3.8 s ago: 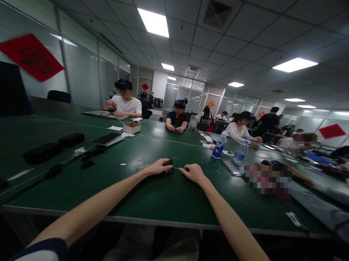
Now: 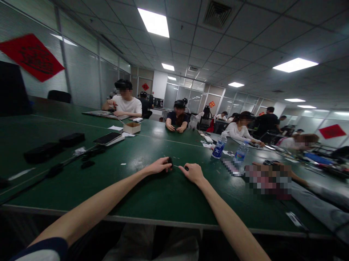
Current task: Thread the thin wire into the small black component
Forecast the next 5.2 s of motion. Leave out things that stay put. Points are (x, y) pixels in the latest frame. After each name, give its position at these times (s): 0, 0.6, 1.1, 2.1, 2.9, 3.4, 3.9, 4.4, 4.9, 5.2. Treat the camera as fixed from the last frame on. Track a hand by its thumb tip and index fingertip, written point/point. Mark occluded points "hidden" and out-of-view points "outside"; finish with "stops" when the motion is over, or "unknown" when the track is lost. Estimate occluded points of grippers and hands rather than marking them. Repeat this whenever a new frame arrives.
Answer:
thin metal pin tool with dark handle: (180, 167) (187, 158) (180, 168) (180, 169) (184, 160) (181, 166) (180, 167) stops
right hand: (181, 167)/(185, 169) (187, 160)/(188, 165) (181, 168)/(185, 172) (180, 170)/(185, 173) (186, 161)/(186, 169) (182, 167)/(185, 171) (181, 168)/(186, 172) stops

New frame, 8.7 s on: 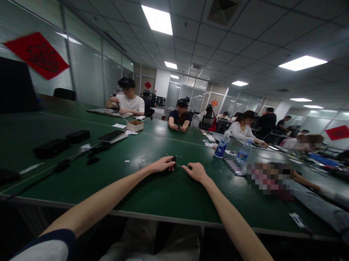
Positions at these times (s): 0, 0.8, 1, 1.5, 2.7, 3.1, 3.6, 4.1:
thin metal pin tool with dark handle: (183, 166) (184, 166) (184, 166) (189, 160) (182, 165) stops
left hand: (176, 163)/(175, 165) (176, 162)/(175, 165) (176, 162)/(175, 165) (177, 166)/(178, 165) (175, 162)/(177, 160) (174, 162)/(175, 156) (175, 162)/(176, 161) (176, 163)/(177, 161)
right hand: (184, 166)/(188, 170) (184, 166)/(188, 170) (183, 166)/(187, 171) (190, 160)/(192, 167) (183, 166)/(187, 171) stops

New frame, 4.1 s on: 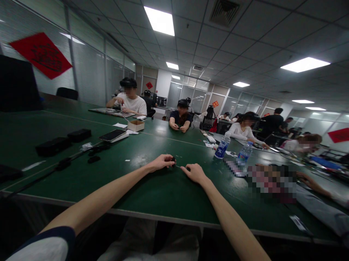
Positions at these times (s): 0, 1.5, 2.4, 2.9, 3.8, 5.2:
thin metal pin tool with dark handle: (182, 167) (182, 167) (183, 165) (183, 166) (183, 167) (187, 161)
right hand: (183, 168)/(186, 172) (183, 168)/(187, 172) (183, 166)/(186, 171) (183, 167)/(187, 172) (183, 167)/(187, 172) (188, 162)/(190, 167)

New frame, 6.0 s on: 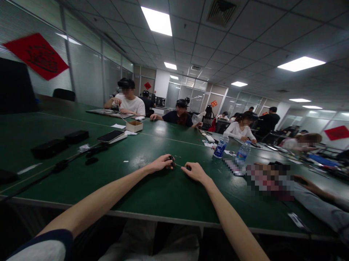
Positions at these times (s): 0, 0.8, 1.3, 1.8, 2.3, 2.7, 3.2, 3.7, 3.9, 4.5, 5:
thin metal pin tool with dark handle: (182, 167) (182, 167) (182, 168) (180, 166) (179, 163) (185, 157) (214, 158) (206, 159) (209, 160) (202, 150) (191, 146)
small black cap piece: hidden hidden hidden hidden hidden (176, 155) (197, 153) (197, 153) (197, 153) (197, 153) hidden
left hand: (174, 161)/(175, 160) (174, 163)/(176, 162) (174, 164)/(177, 163) (174, 161)/(176, 161) (172, 158)/(174, 158) (173, 158)/(174, 161) (172, 157)/(173, 159) (170, 156)/(171, 156) (170, 153)/(169, 159) stops
right hand: (183, 168)/(185, 169) (183, 168)/(184, 170) (183, 169)/(184, 170) (182, 166)/(182, 168) (180, 164)/(179, 167) (187, 158)/(186, 162) (214, 158)/(213, 161) (206, 160)/(208, 163) (207, 161)/(210, 163) (200, 152)/(204, 154) (189, 148)/(191, 149)

